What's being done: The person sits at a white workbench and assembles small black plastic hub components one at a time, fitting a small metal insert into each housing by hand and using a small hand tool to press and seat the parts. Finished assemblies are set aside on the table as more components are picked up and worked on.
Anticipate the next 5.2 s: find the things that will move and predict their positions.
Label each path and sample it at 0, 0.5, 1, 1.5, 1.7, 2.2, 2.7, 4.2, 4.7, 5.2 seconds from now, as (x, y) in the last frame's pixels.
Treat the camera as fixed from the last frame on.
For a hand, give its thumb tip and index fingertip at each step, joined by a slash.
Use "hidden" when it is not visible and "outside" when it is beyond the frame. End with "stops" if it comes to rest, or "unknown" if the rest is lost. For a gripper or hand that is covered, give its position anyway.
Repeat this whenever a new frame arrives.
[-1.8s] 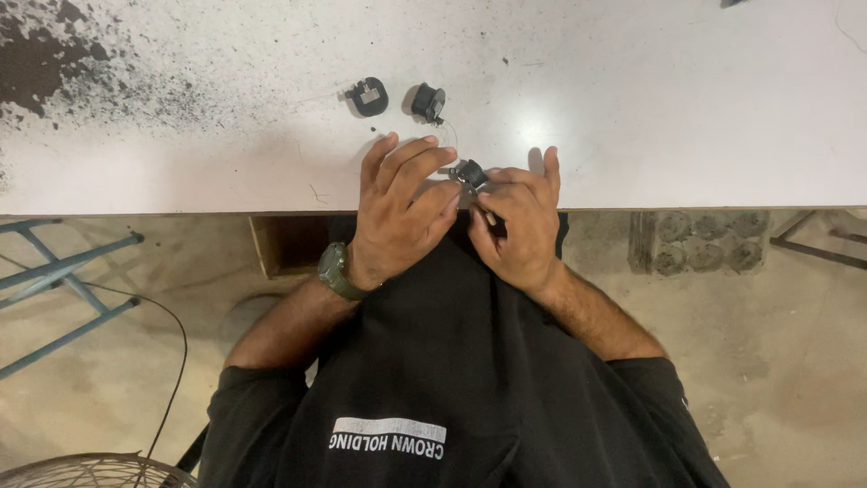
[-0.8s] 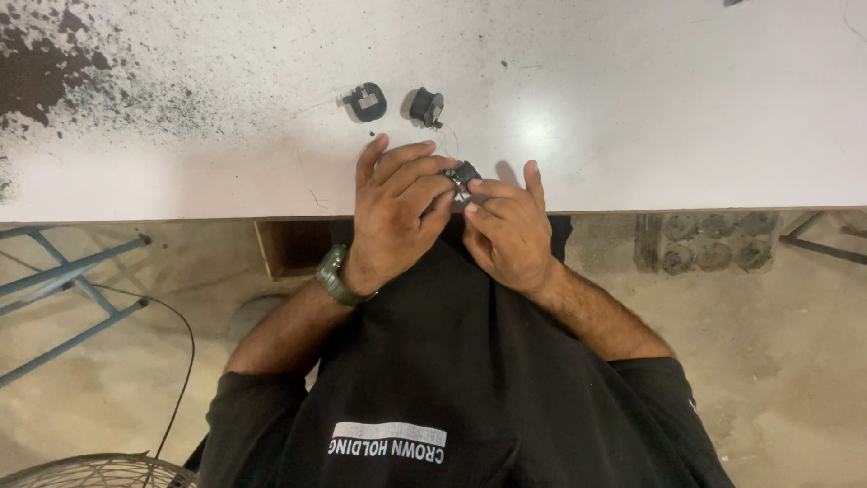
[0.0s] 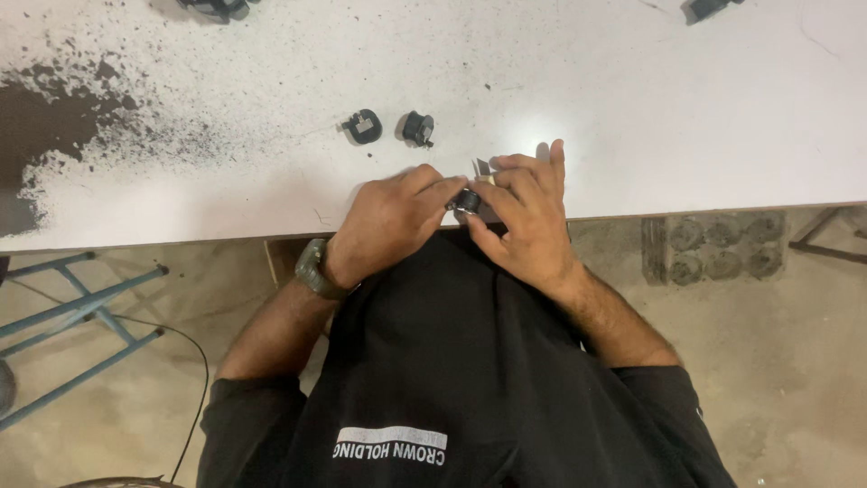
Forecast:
small black coil with metal tab: (465, 201) (466, 207) (462, 209) (468, 209) (470, 208) (481, 186) (529, 122) stops
small black coil with metal tab: (417, 129) (417, 129) (417, 129) (417, 129) (417, 129) (417, 129) (431, 162) (454, 188) stops
small blade tool with taped grip: (485, 174) (481, 180) (480, 185) (489, 243) (490, 242) (512, 223) (501, 168) (481, 228) (476, 233) (473, 212)
left hand: (441, 203)/(461, 180) (434, 216)/(439, 211) (438, 211)/(439, 204) (450, 218)/(441, 215) (453, 218)/(447, 215) (449, 198)/(445, 190) (438, 184)/(448, 150) (443, 209)/(443, 206) (443, 208)/(440, 203) (441, 202)/(440, 201)
right hand: (467, 215)/(472, 186) (463, 223)/(470, 196) (458, 226)/(468, 198) (476, 235)/(482, 228) (480, 232)/(484, 227) (504, 205)/(509, 196) (487, 208)/(482, 182) (469, 215)/(471, 212) (464, 222)/(464, 218) (468, 218)/(463, 217)

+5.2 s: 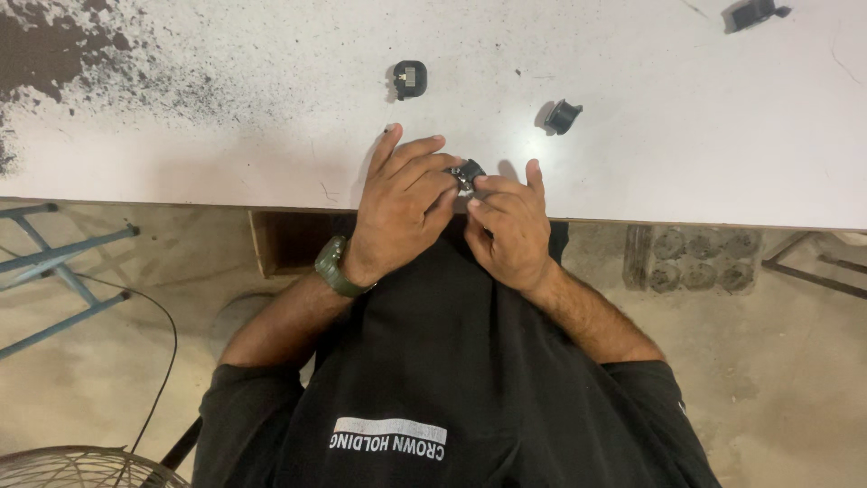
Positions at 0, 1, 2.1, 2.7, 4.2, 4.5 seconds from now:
small black coil with metal tab: (467, 175) (458, 180) (467, 183) (514, 130) (538, 110) (538, 110)
small black coil with metal tab: (409, 79) (409, 79) (409, 79) (409, 79) (463, 185) (463, 185)
small blade tool with taped grip: (483, 203) (482, 157) (484, 220) (544, 174) (486, 229) (484, 228)
left hand: (453, 189)/(453, 187) (437, 180)/(435, 171) (454, 192)/(441, 188) (424, 89)/(386, 50) (445, 203)/(449, 201) (445, 206)/(442, 207)
right hand: (477, 208)/(474, 207) (459, 198)/(470, 171) (470, 212)/(479, 206) (529, 177)/(535, 169) (473, 214)/(479, 214) (472, 212)/(479, 211)

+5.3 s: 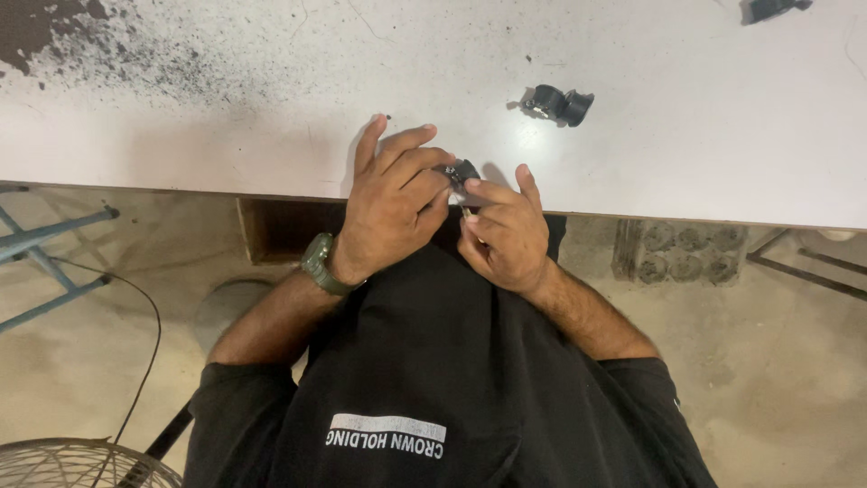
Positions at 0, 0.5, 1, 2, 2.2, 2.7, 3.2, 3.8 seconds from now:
small black coil with metal tab: (547, 103) (547, 103) (547, 103) (547, 103) (547, 103) (555, 70) hidden hidden
small black coil with metal tab: (462, 176) (463, 175) (459, 177) (466, 179) (470, 180) (568, 130) hidden hidden
small blade tool with taped grip: (469, 213) (477, 216) (481, 152) (479, 206) (484, 215) (670, 153) (681, 141) (362, 232)
left hand: (445, 188)/(442, 192) (444, 185)/(446, 181) (429, 185)/(435, 176) (445, 188)/(437, 181) (446, 190)/(444, 184) (553, 186)/(590, 92) outside outside
right hand: (467, 214)/(473, 220) (474, 200)/(474, 204) (460, 191)/(469, 161) (477, 208)/(484, 205) (476, 203)/(481, 202) (649, 154)/(690, 142) (673, 142)/(680, 138) (372, 227)/(376, 213)

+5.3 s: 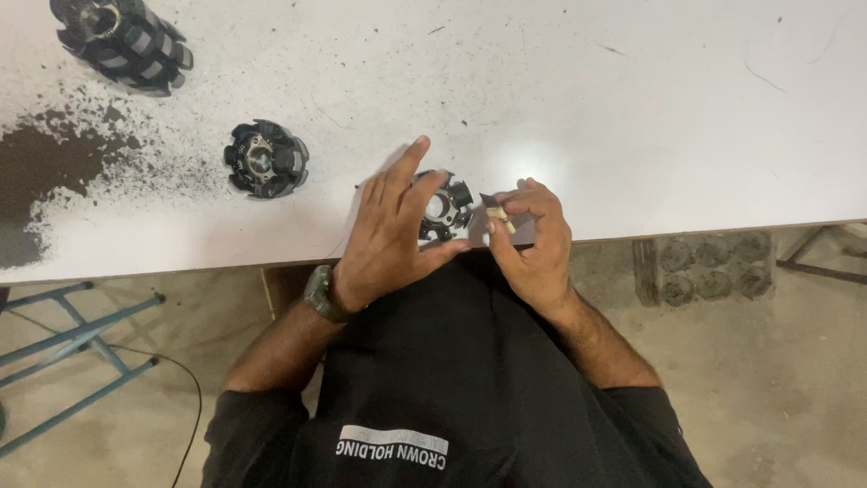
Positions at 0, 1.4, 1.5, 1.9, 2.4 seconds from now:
small blade tool with taped grip: (496, 211) (472, 223) stops
left hand: (462, 243)/(440, 172) (442, 213)/(436, 206) (446, 217)/(439, 210) (442, 209)/(434, 205) (441, 206)/(434, 200)
right hand: (495, 218)/(511, 204) (462, 218)/(467, 207) stops

